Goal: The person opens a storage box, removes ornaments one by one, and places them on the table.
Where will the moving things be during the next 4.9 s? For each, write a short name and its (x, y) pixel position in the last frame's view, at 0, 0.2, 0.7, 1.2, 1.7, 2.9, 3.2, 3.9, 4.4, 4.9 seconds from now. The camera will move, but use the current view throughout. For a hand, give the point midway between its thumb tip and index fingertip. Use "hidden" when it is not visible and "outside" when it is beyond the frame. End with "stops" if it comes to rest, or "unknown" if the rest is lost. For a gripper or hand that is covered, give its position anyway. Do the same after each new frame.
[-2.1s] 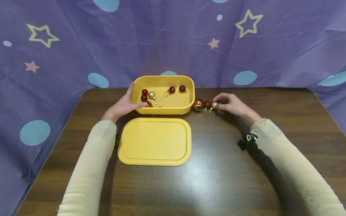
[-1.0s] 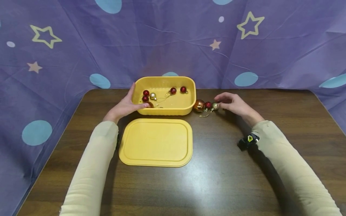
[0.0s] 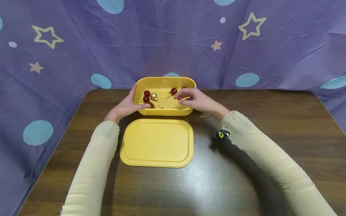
textured gold ornament: hidden hidden (160, 107) (160, 105) (160, 104) (177, 97) (184, 96) (204, 98) (213, 106) (220, 107)
right hand: (173, 101) (166, 102) (157, 106) (154, 108) (156, 104) (171, 97) (177, 96) (198, 97) (207, 105) (215, 105)

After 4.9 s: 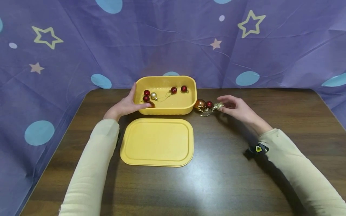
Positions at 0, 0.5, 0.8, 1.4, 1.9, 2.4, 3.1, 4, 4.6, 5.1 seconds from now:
right hand: (215, 104) (220, 108) (221, 107) (219, 106) (219, 105) (219, 97) (201, 88) (176, 85) (169, 85) (169, 86)

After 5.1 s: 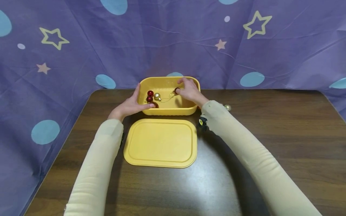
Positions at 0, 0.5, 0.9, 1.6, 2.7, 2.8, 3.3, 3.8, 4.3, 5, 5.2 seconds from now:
small red ornament: hidden hidden (176, 96) (176, 89) (207, 90) (210, 92) (223, 100) (232, 106) (234, 108) stops
right hand: (173, 86) (172, 92) (170, 97) (170, 89) (203, 91) (205, 91) (219, 100) (229, 106) (232, 108) stops

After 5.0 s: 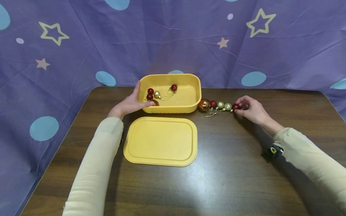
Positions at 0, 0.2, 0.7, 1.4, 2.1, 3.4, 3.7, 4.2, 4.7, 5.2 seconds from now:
small red ornament: (236, 107) (236, 108) (236, 117) stops
large copper ornament: (155, 103) (155, 103) (155, 103) (155, 103) (155, 103) hidden (154, 102) (154, 99) (160, 94) (172, 94)
right hand: (232, 107) (233, 107) (236, 99) (214, 97) (183, 95) (148, 99) (148, 101) (150, 97) (157, 92) (169, 91)

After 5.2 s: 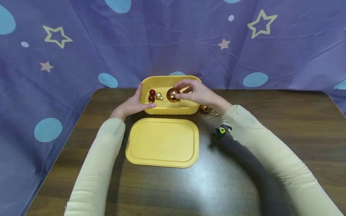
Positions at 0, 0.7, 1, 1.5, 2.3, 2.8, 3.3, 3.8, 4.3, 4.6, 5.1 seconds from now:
large copper ornament: (174, 95) (197, 103) (203, 108) (205, 114) (205, 124) (210, 128) (207, 124) (206, 123) (207, 118) stops
right hand: (171, 93) (194, 101) (200, 106) (205, 113) (207, 118) (210, 119) (207, 120) (205, 121) (205, 117) stops

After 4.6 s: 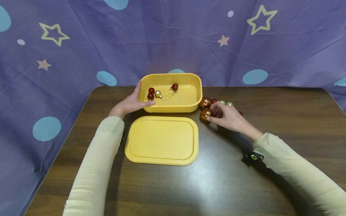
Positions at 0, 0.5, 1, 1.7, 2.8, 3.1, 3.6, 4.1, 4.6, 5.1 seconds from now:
smooth pale gold ornament: (158, 94) (158, 94) (158, 94) (158, 94) (158, 94) (158, 94) (157, 94) (161, 93) (161, 92) (170, 95)
right hand: (205, 115) (205, 114) (206, 115) (197, 98) (164, 93) (157, 91) (151, 94) (155, 93) (155, 91) (166, 95)

